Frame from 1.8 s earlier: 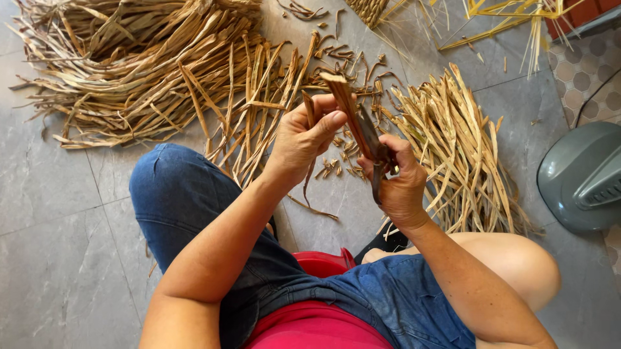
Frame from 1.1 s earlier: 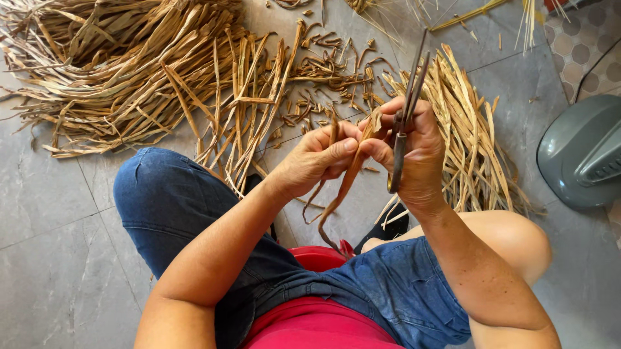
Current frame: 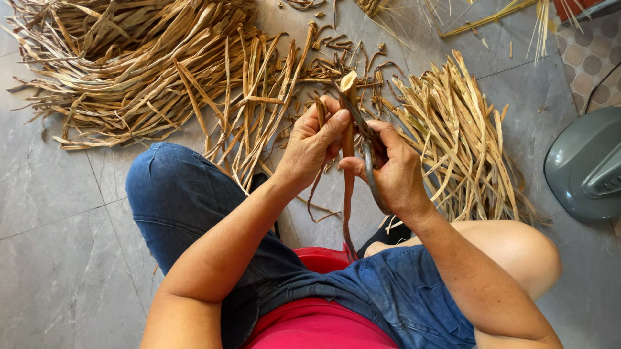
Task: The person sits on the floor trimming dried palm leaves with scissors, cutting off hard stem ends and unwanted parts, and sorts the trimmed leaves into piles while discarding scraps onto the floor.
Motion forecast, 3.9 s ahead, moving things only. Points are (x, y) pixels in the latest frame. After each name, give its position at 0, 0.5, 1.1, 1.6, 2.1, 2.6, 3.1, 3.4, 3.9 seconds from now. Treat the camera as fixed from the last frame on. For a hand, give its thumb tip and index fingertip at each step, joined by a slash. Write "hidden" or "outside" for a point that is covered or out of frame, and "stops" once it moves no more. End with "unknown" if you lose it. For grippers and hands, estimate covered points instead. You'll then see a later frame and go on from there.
dark metal scissors: (368, 138) (378, 128) (436, 105) (366, 174) (404, 158) (411, 113) (407, 113) (337, 158) (537, 126)
dried palm leaf with thick stem end: (348, 150) (340, 148) (431, 93) (314, 133) (290, 162) (309, 143) (312, 135) (282, 215) (437, 103)
thin dried palm leaf: (321, 165) (308, 114) (413, 103) (306, 128) (284, 157) (322, 136) (322, 132) (274, 209) (434, 119)
left hand: (342, 114)/(340, 122) (328, 101)/(334, 110) (334, 97)/(350, 117) (297, 83)/(310, 72) (288, 96)/(302, 96) (325, 138)/(333, 143) (326, 138)/(326, 143) (343, 165)/(344, 160) (327, 135)/(328, 104)
right hand: (340, 166)/(366, 127) (350, 152)/(362, 127) (397, 105)/(417, 90) (352, 194)/(352, 171) (383, 173)/(381, 144) (397, 127)/(398, 109) (386, 123)/(394, 106) (352, 161)/(348, 140) (519, 131)/(535, 117)

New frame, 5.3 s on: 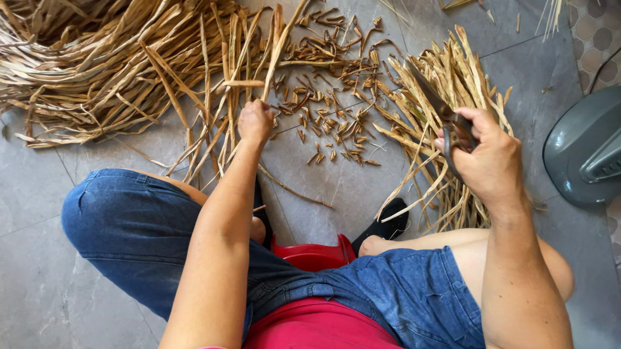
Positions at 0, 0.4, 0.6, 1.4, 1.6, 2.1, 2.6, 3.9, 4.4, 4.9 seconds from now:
dark metal scissors: (450, 121) (400, 107) (392, 98) (339, 175) (360, 159) (365, 139) (371, 148) (356, 137) (385, 57) (420, 79)
tan dried palm leaf: (266, 92) (306, 97) (365, 123) (310, 133) (299, 132) (338, 167) (336, 166) (240, 158) (285, 127) (303, 165)
broad dried palm leaf: hidden hidden hidden hidden hidden hidden (268, 82) (260, 71) (328, 16) (387, 102)
left hand: (274, 110)/(266, 104) (308, 99)/(309, 92) (353, 152)/(352, 142) (300, 95)/(318, 79) (294, 86)/(303, 78) (343, 125)/(344, 130) (334, 117)/(336, 122) (262, 101)/(257, 101) (309, 65)/(315, 53) (337, 114)/(347, 103)
right hand: (436, 140)/(452, 114) (384, 123)/(396, 101) (373, 115)/(386, 98) (332, 197)/(331, 170) (342, 185)/(350, 147) (343, 171)/(363, 123) (350, 160)/(360, 143) (338, 136)/(349, 123) (356, 70)/(369, 61) (381, 92)/(405, 72)

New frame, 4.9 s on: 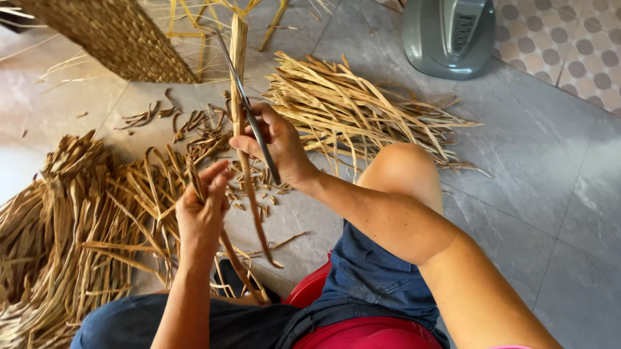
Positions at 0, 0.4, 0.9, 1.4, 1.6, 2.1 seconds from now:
dark metal scissors: (249, 114) (239, 165) (264, 172) (258, 164) (259, 164) (256, 157)
tan dried palm leaf: (221, 233) (217, 209) (220, 206) (225, 212) (230, 211) (235, 212)
broad dried palm leaf: (242, 145) (236, 170) (236, 182) (243, 197) stops
left hand: (222, 180)/(226, 166) (198, 146)/(203, 128) (209, 155)/(212, 136) (221, 163)/(220, 153) (224, 162)/(224, 153) (222, 161)/(223, 149)
right hand: (233, 143)/(238, 119) (242, 191)/(237, 161) (257, 197)/(248, 163) (251, 197)/(248, 154) (250, 195)/(250, 157) (253, 187)/(255, 168)

